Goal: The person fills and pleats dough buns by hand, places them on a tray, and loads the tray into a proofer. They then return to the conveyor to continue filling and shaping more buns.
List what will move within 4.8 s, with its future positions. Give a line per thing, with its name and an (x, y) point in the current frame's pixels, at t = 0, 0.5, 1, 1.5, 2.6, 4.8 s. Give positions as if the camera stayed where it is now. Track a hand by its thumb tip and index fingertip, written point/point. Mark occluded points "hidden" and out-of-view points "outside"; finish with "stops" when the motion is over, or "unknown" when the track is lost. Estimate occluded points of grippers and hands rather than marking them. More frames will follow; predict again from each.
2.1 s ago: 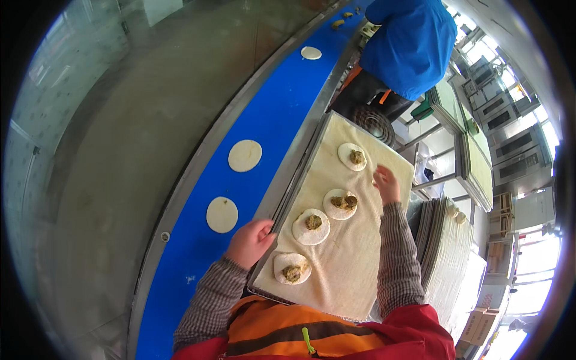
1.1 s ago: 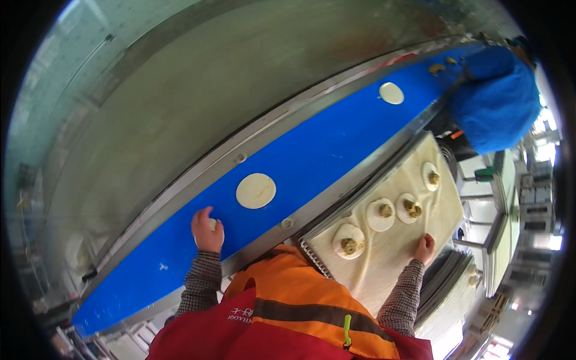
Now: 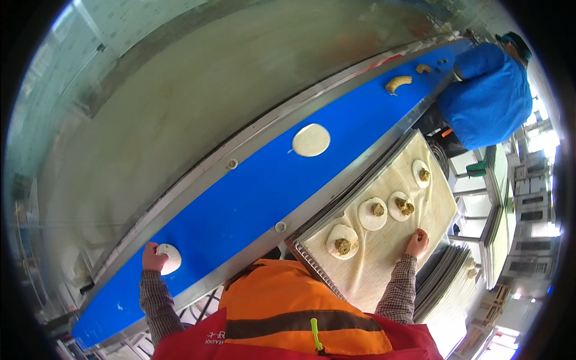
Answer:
round white dough wrapper: (167, 258) (263, 175) (287, 211) (377, 257) (372, 271) (311, 235)
round white dough wrapper: (168, 260) (260, 177) (268, 208) (336, 233) (348, 264) (344, 276)
round white dough wrapper: (311, 139) (285, 168) (382, 235) (450, 301) (384, 280) (357, 281)
lump of brown filling: hidden hidden (444, 82) (444, 82) (444, 82) (309, 235)
left hand: (164, 256)/(157, 246) (260, 175)/(252, 160) (285, 210)/(279, 198) (371, 251)/(374, 237) (357, 272)/(365, 253) (299, 237)/(308, 228)
right hand: (416, 235)/(418, 231) (414, 237)/(416, 232) (360, 223)/(373, 202) (381, 261)/(386, 244) (371, 273)/(380, 266) (353, 283)/(360, 284)

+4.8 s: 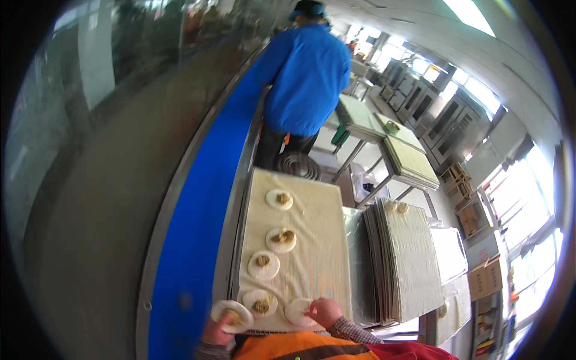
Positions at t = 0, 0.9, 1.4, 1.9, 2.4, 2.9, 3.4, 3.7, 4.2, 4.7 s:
round white dough wrapper: (232, 317) outside outside outside outside outside outside outside hidden outside
round white dough wrapper: (301, 312) (303, 305) (300, 290) (299, 293) (316, 272) (248, 271) hidden hidden outside (312, 291)
round white dough wrapper: (301, 313) (301, 313) (302, 290) (300, 292) (319, 265) (255, 260) (279, 265) (293, 267) (314, 270) (314, 270)
lump of brown filling: (232, 317) outside outside outside outside outside outside outside hidden outside
lump of brown filling: (185, 301) (185, 301) (185, 301) (185, 301) (185, 301) (185, 301) hidden outside outside (312, 283)
left hand: (230, 322)/(229, 312) outside outside outside outside outside outside outside unknown
right hand: (305, 315)/(312, 310) (311, 298)/(311, 292) (309, 306)/(305, 303) (298, 289)/(298, 278) (322, 264)/(319, 261) (245, 266)/(241, 253) unknown

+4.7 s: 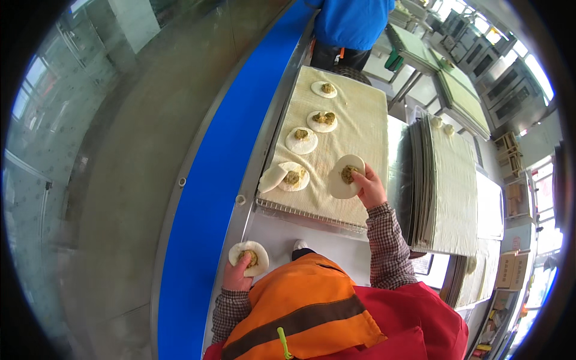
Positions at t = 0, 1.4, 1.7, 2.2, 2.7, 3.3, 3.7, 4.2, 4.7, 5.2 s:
round white dough wrapper: (248, 258) (314, 178) (320, 189) (318, 202) (320, 192) (319, 193) (321, 188) (321, 187) (326, 186) (320, 194)
lump of brown filling: (248, 258) (314, 175) (319, 187) (319, 199) (318, 190) (317, 190) (320, 189) (321, 186) (327, 184) hidden
left hand: (244, 255)/(245, 245) (321, 177)/(321, 166) (326, 191)/(325, 181) (323, 208)/(327, 199) (321, 195)/(321, 186) (321, 197)/(323, 189) (320, 185)/(321, 182) (318, 185)/(326, 179) (318, 170)/(327, 175) (310, 168)/(323, 192)
right hand: (351, 174)/(349, 165) (330, 178)/(329, 176) (333, 185)/(334, 181) (334, 197)/(334, 191) (334, 189)/(334, 183) (331, 193)/(331, 190) (337, 187)/(335, 189) (336, 187)/(336, 189) (335, 187)/(335, 186) (329, 197)/(329, 189)

